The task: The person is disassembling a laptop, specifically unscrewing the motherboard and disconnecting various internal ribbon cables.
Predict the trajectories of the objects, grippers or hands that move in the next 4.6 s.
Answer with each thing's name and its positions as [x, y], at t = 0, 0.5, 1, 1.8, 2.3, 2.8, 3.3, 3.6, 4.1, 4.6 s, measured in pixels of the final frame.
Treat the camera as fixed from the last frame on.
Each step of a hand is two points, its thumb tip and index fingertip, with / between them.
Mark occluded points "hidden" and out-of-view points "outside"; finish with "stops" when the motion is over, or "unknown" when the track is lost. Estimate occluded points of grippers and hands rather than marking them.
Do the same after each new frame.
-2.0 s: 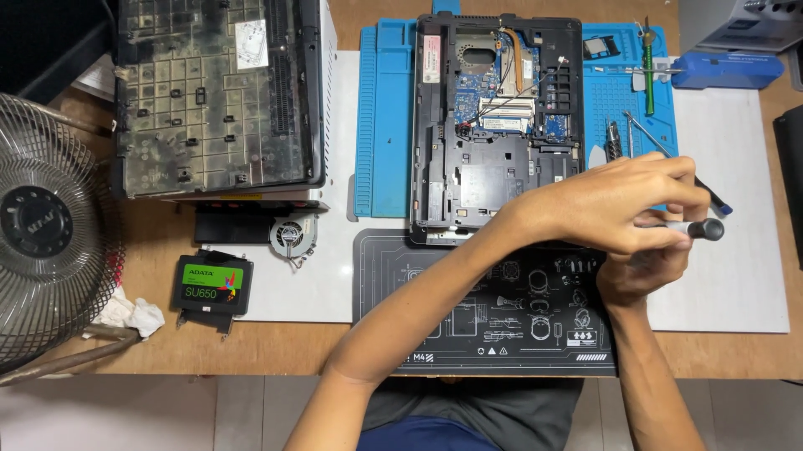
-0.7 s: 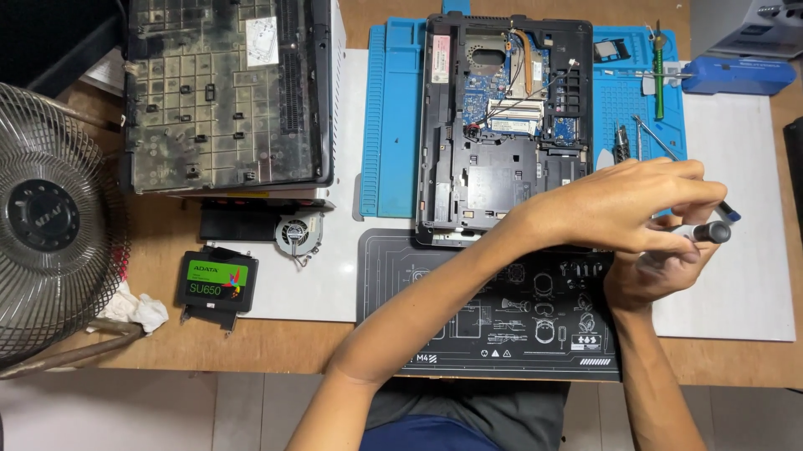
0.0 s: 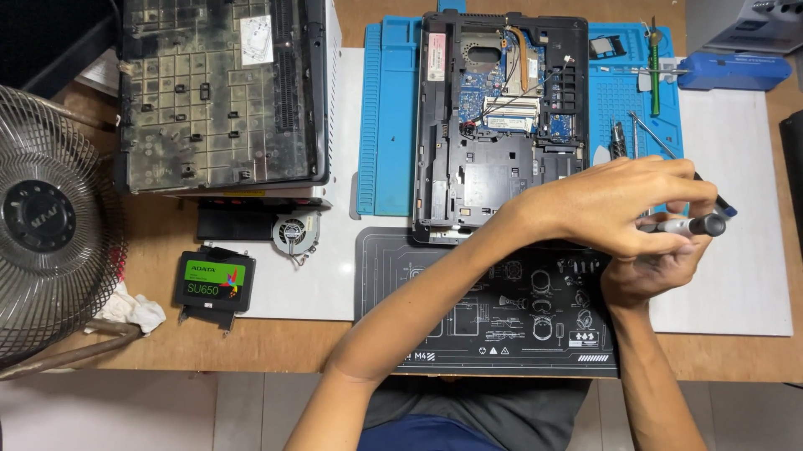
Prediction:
left hand: [688, 247]/[690, 229] [693, 242]/[687, 220] [696, 248]/[677, 218] [690, 243]/[697, 226] [696, 246]/[687, 221] [696, 245]/[687, 224] [691, 239]/[705, 224] [692, 245]/[688, 227] stops
right hand: [673, 222]/[664, 219] [675, 218]/[666, 219] [677, 215]/[658, 212] [675, 230]/[657, 216] [687, 223]/[670, 213] [681, 227]/[670, 229] [664, 229]/[659, 223] [679, 223]/[667, 232] [655, 227]/[673, 232] [684, 225]/[673, 233]

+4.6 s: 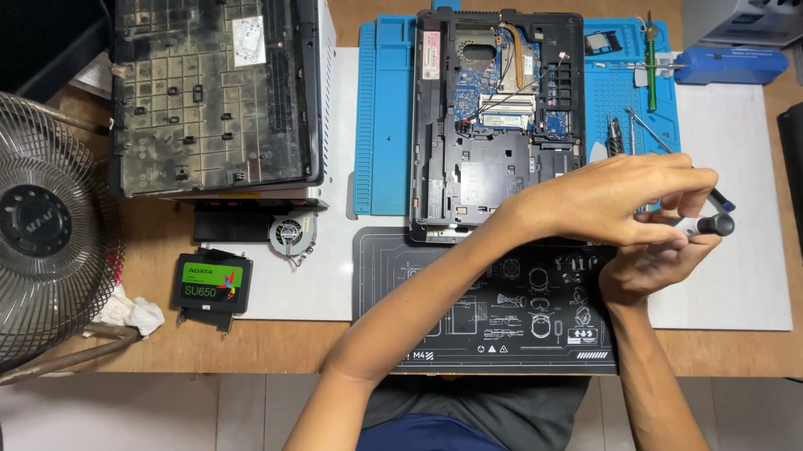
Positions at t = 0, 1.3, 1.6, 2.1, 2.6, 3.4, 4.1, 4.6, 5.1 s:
black and white precision screwdriver: [675, 224] [678, 244] [681, 244] [682, 244] [675, 213] [694, 169] [661, 106] [672, 89] [668, 81]
left hand: [684, 240]/[681, 220] [582, 222]/[592, 228] [582, 214]/[593, 222] [571, 184]/[581, 198] [552, 158]/[563, 168] [553, 148]/[558, 158] [370, 131]/[393, 121] [356, 143]/[371, 146] [358, 142]/[375, 134]
right hand: [682, 221]/[671, 229] [662, 232]/[727, 241] [673, 231]/[716, 233] [684, 237]/[709, 231] [658, 207]/[687, 208] [666, 184]/[672, 157] [636, 124]/[636, 100] [650, 102]/[650, 84] [642, 93]/[645, 76]

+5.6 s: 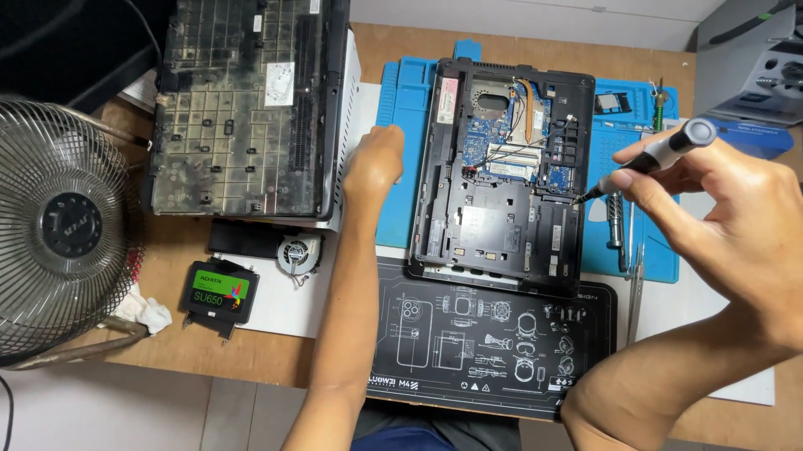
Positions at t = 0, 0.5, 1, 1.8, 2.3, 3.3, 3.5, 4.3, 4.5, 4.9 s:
black and white precision screwdriver: [637, 167] [668, 131] [684, 128] [681, 128] [679, 129] [660, 134] [656, 134] [669, 132] [664, 132] [650, 132]
left hand: [372, 174]/[388, 175] [479, 159]/[485, 169] [571, 153]/[587, 132] [576, 155]/[590, 133] [575, 158]/[588, 134] [567, 158]/[583, 141] [566, 161]/[579, 143] [562, 162]/[567, 144] [559, 156]/[553, 157] [553, 156]/[547, 160]
right hand: [616, 173]/[622, 168] [646, 131]/[658, 115] [710, 125]/[715, 91] [705, 133]/[710, 95] [704, 132]/[709, 91] [661, 144]/[679, 108] [654, 139]/[671, 110] [665, 131]/[687, 104] [659, 126]/[680, 104] [644, 131]/[667, 102]

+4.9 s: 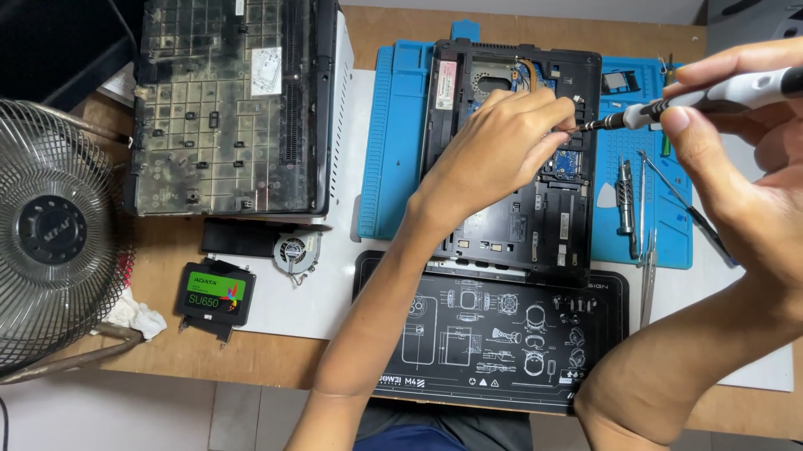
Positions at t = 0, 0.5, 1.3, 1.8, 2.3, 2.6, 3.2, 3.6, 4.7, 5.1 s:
black and white precision screwdriver: [675, 106] [663, 103] [690, 99] [694, 97] [665, 100] [656, 99] [712, 71] [691, 63] [659, 65] [671, 57]
left hand: [564, 138]/[558, 142] [563, 139]/[553, 144] [573, 132]/[570, 135] [580, 133]/[569, 138] [568, 140]/[554, 140] [567, 142]/[552, 141] [576, 146]/[574, 108] [564, 125]/[563, 105] [551, 117]/[548, 105] [551, 116]/[547, 105]
right hand: [668, 106]/[695, 72] [654, 102]/[687, 58] [700, 100]/[724, 54] [699, 102]/[730, 58] [649, 104]/[685, 64] [637, 108]/[669, 66] [726, 67]/[754, 28] [693, 51]/[715, 32] [649, 67]/[673, 55] [658, 43]/[740, 16]

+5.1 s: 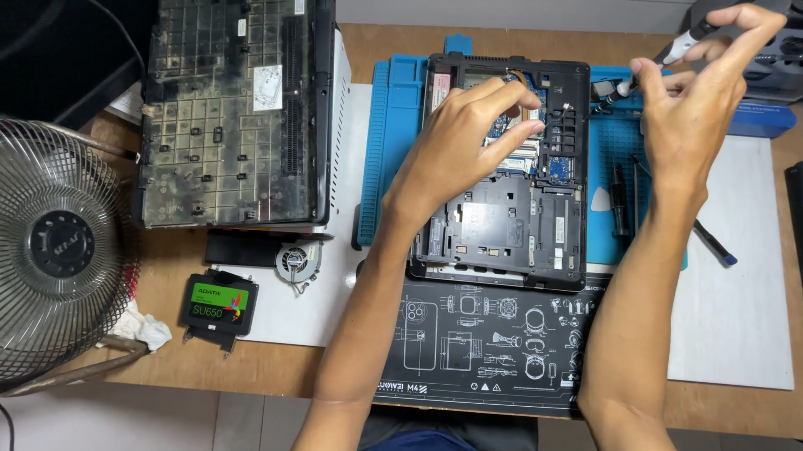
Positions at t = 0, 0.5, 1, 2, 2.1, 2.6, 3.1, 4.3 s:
black and white precision screwdriver: [652, 66] [641, 71] stops
right hand: [640, 53]/[714, 27] [655, 33]/[697, 39] [675, 35]/[698, 32] [677, 36]/[699, 27] [674, 35]/[701, 25] [662, 32]/[704, 29] [664, 42]/[703, 28] [659, 45]/[694, 32]

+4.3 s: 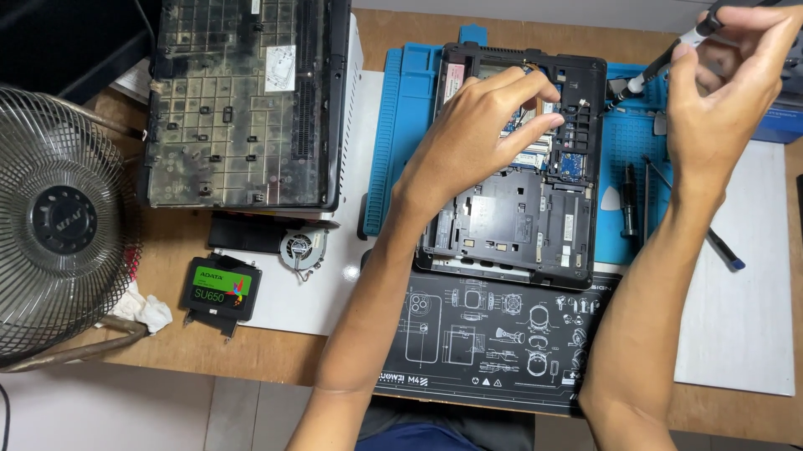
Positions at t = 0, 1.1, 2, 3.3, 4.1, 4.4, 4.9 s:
black and white precision screwdriver: [660, 64] [660, 67] [658, 65] [681, 46] [648, 62] stops
left hand: [558, 119]/[553, 106] [388, 151]/[407, 158] [383, 156]/[402, 162] [531, 92]/[527, 90] [544, 94]/[546, 83] [545, 94]/[548, 83] [551, 99]/[554, 87]
right hand: [685, 40]/[724, 27] [668, 43]/[727, 20] [669, 45]/[726, 18] [718, 30]/[754, 3] [682, 42]/[721, 23] [684, 45]/[721, 16] [677, 45]/[715, 20]

